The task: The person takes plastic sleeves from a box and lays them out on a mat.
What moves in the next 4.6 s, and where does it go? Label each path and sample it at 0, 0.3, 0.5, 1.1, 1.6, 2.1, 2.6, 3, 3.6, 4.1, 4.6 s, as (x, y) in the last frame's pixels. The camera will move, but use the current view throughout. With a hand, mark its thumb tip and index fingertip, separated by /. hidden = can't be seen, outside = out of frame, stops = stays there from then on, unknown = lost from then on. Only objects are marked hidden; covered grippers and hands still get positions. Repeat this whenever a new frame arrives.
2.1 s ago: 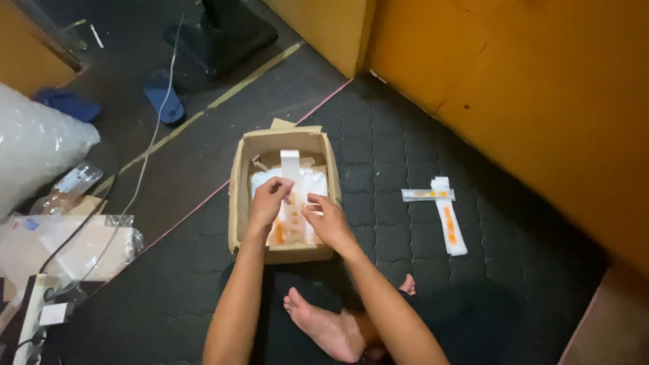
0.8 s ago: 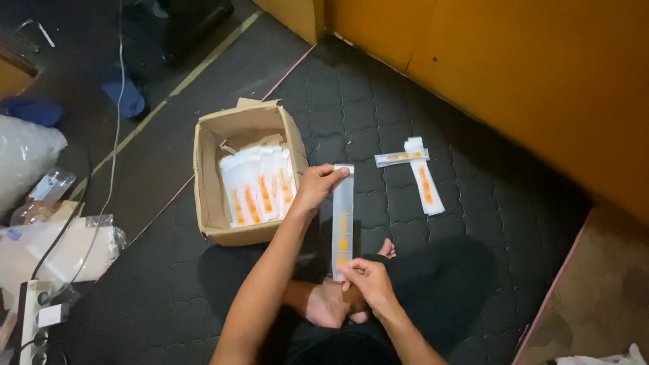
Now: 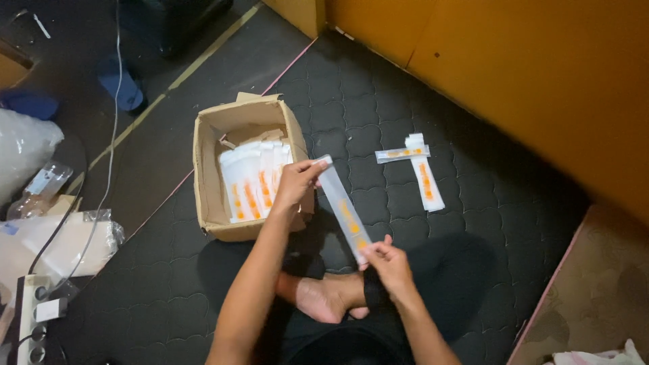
clear plastic sleeve with orange print: (344, 211) (353, 206) (356, 210) (350, 211) (352, 214) (354, 227) (357, 225) (355, 222) (357, 218) (356, 219) (334, 199)
left hand: (325, 166)/(327, 168) (307, 186)/(306, 186) (302, 206)/(302, 204) (297, 212)/(297, 210) (302, 213)/(302, 212) (311, 227)/(311, 223) (307, 225)/(307, 223) (302, 225)/(305, 224) (302, 223)/(305, 217) (307, 224)/(304, 218) (283, 213)/(285, 213)
right hand: (364, 252)/(359, 252) (395, 223)/(393, 223) (403, 213)/(399, 210) (398, 212)/(395, 207) (387, 216)/(377, 223) (340, 223)/(343, 226) (398, 217)/(397, 213) (406, 216)/(406, 211) (410, 218)/(414, 212) (407, 221)/(414, 215) (428, 217)/(429, 211)

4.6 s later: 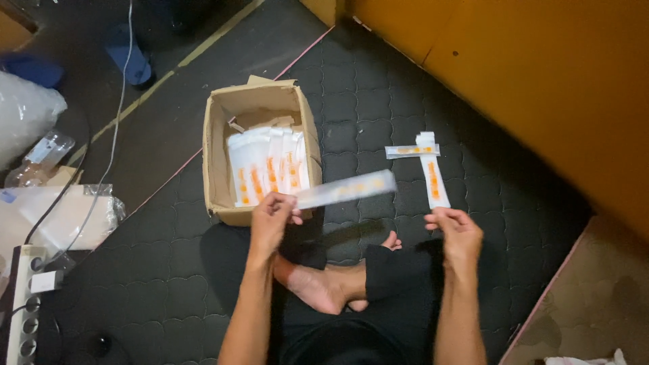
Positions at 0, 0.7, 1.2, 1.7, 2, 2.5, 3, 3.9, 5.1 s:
clear plastic sleeve with orange print: (345, 190) (374, 214) (364, 211) (360, 211) (367, 213) (362, 212) (362, 214) (366, 218) (352, 211)
left hand: (293, 200)/(294, 200) (328, 215)/(329, 213) (312, 211)/(312, 211) (321, 232)/(321, 229) (351, 265)/(347, 266) (359, 266)/(354, 265) (364, 271)/(366, 258) (365, 243)/(377, 239) (348, 165)/(349, 164)
right hand: (437, 213)/(439, 208) (358, 206)/(354, 221) (407, 206)/(402, 204) (406, 185)/(399, 180) (379, 164)/(384, 150) (361, 160)/(360, 156) (360, 164)/(357, 157) (355, 192)/(354, 195) (361, 255)/(359, 269)

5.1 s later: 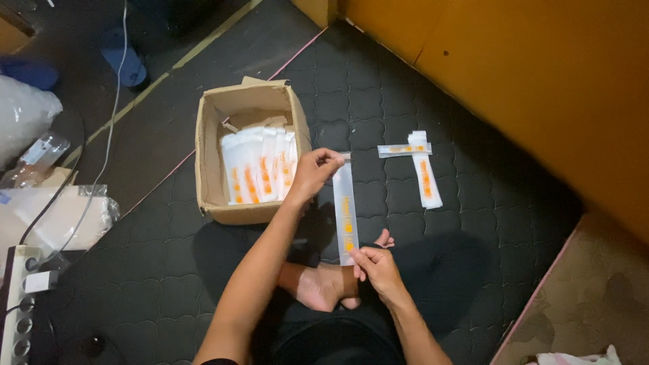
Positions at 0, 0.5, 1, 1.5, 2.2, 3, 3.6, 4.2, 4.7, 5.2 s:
clear plastic sleeve with orange print: (345, 209) (347, 211) (342, 195) (344, 194) (402, 156) (420, 164) (420, 164) (442, 157) (423, 150) (421, 153)
small bundle of clear printed sleeves: (405, 150) (405, 150) (405, 150) (405, 150) (405, 150) (405, 150) (396, 141) (393, 128) (392, 130) (396, 135)
left hand: (340, 164)/(342, 163) (352, 180)/(352, 174) (342, 149)/(341, 143) (341, 149)/(340, 143) (397, 118)/(396, 115) (412, 128)/(407, 117) (387, 144)/(385, 141) (384, 140)/(382, 130) (384, 140)/(381, 132) (386, 144)/(384, 136)
right hand: (354, 252)/(352, 267) (358, 187)/(338, 194) (342, 211)/(328, 216) (347, 231)/(332, 231) (410, 199)/(411, 187) (426, 193)/(429, 187) (426, 189)/(430, 184) (423, 185)/(454, 184) (414, 160)/(427, 150) (414, 158)/(430, 147)

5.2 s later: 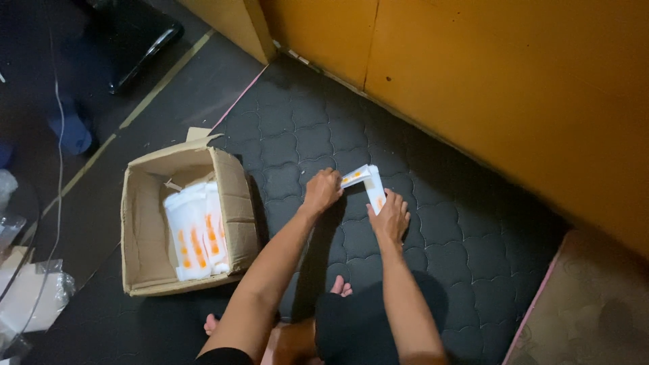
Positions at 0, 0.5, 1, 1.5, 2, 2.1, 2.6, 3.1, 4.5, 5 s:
clear plastic sleeve with orange print: (377, 197) (379, 212) stops
clear plastic sleeve with orange print: hidden hidden hidden hidden hidden hidden hidden hidden (205, 247) (227, 288)
left hand: (340, 191)/(336, 182) (344, 182)/(341, 180) (352, 188)/(350, 172) (236, 200)/(237, 193) (218, 223)/(218, 219) (234, 232)/(233, 221) (235, 232)/(240, 219) (242, 232)/(246, 220) (189, 243)/(200, 244) (223, 270)/(228, 264)
right hand: (369, 205)/(385, 190) (369, 204)/(387, 187) (370, 204)/(386, 188) (289, 209)/(290, 201) (229, 244)/(231, 223) (241, 251)/(247, 226) (238, 220)/(250, 220) (246, 231)/(260, 214) (205, 248)/(213, 240) (234, 281)/(235, 278)

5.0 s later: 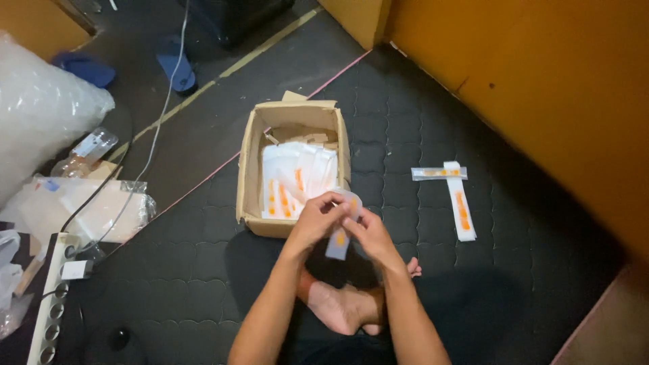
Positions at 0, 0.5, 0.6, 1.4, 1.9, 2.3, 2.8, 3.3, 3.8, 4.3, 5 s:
clear plastic sleeve with orange print: (343, 225) (365, 242) (364, 239) (373, 238) (380, 239) (382, 241) (383, 241) (388, 248) (405, 249) (405, 221) (381, 234)
left hand: (351, 206)/(352, 203) (351, 210)/(355, 207) (335, 205)/(338, 202) (335, 224)/(334, 224) (332, 233)/(334, 230) (334, 233)/(336, 230) (336, 234)/(338, 230) (339, 239)/(339, 233) (355, 247)/(356, 240) (365, 186)/(362, 181) (378, 192)/(379, 188)
right hand: (345, 223)/(345, 220) (378, 266)/(377, 264) (382, 260)/(380, 257) (406, 245)/(405, 239) (424, 240)/(424, 235) (426, 243)/(425, 237) (430, 245)/(428, 238) (437, 250)/(436, 244) (463, 242)/(458, 238) (449, 250)/(452, 245) (379, 203)/(376, 211)

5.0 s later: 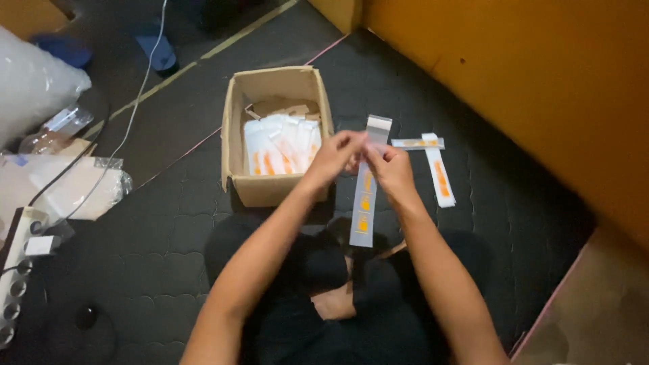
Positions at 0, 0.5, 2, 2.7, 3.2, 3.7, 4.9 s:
clear plastic sleeve with orange print: (369, 182) (365, 172) (358, 177) (363, 176) (353, 153) (354, 167) (357, 169)
left hand: (364, 137)/(365, 139) (364, 181)/(360, 186) (359, 225)/(354, 194) (366, 217)/(373, 208) (353, 114)/(353, 113) (353, 123)/(351, 122) (356, 121)/(354, 122)
right hand: (366, 149)/(363, 157) (355, 143)/(358, 148) (365, 154)/(363, 155) (366, 157)/(375, 137) (358, 181)/(356, 181) (356, 200)/(360, 201) (361, 201)/(364, 204)

